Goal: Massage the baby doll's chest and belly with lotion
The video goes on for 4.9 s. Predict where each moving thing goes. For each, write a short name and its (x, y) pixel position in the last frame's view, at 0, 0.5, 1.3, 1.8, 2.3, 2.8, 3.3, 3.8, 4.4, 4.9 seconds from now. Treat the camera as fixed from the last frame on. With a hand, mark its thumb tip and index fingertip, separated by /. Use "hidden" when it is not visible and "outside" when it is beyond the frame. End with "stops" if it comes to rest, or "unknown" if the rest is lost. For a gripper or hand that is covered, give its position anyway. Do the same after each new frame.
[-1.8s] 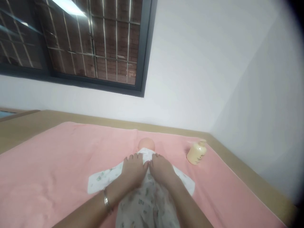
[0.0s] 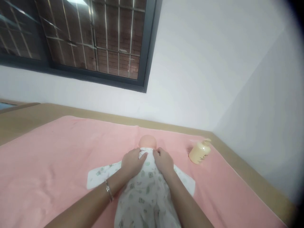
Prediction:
left hand: (145, 152)/(142, 156) (145, 152)/(142, 157) (146, 168)/(147, 159) (146, 158)/(144, 158) (148, 159)/(145, 158) (149, 163)/(145, 157) (151, 167)/(146, 161) (152, 160)/(148, 159) (151, 162)/(146, 158) (151, 165)/(146, 162)
right hand: (156, 150)/(157, 157) (156, 150)/(156, 156) (153, 153)/(154, 157) (156, 155)/(156, 160) (158, 168)/(155, 164) (156, 156)/(156, 162) (154, 151)/(154, 159) (153, 160)/(152, 155) (155, 152)/(155, 161) (154, 150)/(154, 158)

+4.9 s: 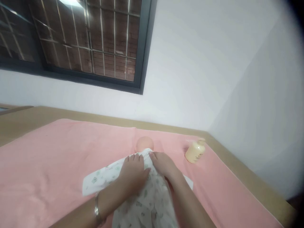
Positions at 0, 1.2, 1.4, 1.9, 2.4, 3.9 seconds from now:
baby doll in white printed onesie: (145, 186) (144, 188) (144, 188) (144, 186) (144, 179) (143, 183)
left hand: (148, 166)/(143, 164) (147, 158)/(142, 159) stops
right hand: (151, 152)/(151, 159) (153, 151)/(153, 158) (153, 151)/(153, 159) (155, 150)/(155, 159) (161, 150)/(157, 146) (139, 165)/(134, 167)

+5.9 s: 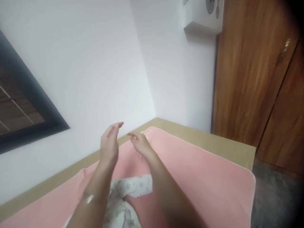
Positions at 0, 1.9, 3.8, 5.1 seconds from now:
baby doll in white printed onesie: (112, 206) (112, 206) (112, 206) outside

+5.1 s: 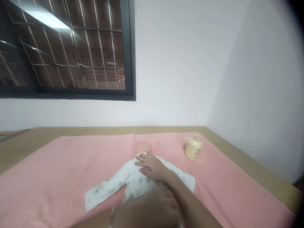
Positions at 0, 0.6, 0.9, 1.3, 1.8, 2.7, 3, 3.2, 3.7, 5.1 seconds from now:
right hand: (140, 170)/(134, 166) (140, 178)/(131, 179) (149, 174)/(138, 168) (141, 175)/(133, 172) (140, 172)/(131, 176) (144, 169)/(138, 169) (138, 171)/(132, 170) (146, 165)/(141, 164) (143, 171)/(137, 166) (142, 161)/(140, 161)

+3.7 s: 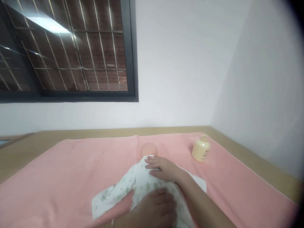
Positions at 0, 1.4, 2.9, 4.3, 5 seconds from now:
baby doll in white printed onesie: (152, 189) (151, 185) (158, 195) (156, 194) (156, 197)
right hand: (151, 174)/(144, 169) (150, 163)/(147, 163) (159, 158)/(161, 165) (162, 176)/(162, 178) (160, 171)/(159, 173)

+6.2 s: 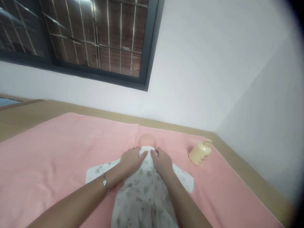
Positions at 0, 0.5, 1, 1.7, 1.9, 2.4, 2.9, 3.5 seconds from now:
baby doll in white printed onesie: (145, 184) (144, 183) (144, 175) (145, 177) (145, 178) stops
left hand: (147, 150)/(141, 155) (147, 150)/(141, 155) (145, 150)/(140, 154) (144, 155)/(142, 156) (145, 159)/(143, 156) (145, 157)/(141, 157) (147, 158)/(144, 157) (147, 163)/(144, 156)
right hand: (153, 149)/(154, 154) (153, 150)/(154, 155) (152, 154)/(153, 155) (154, 159)/(153, 162) (154, 152)/(153, 156) (154, 155)/(152, 157) (154, 156)/(153, 160) (154, 152)/(154, 157)

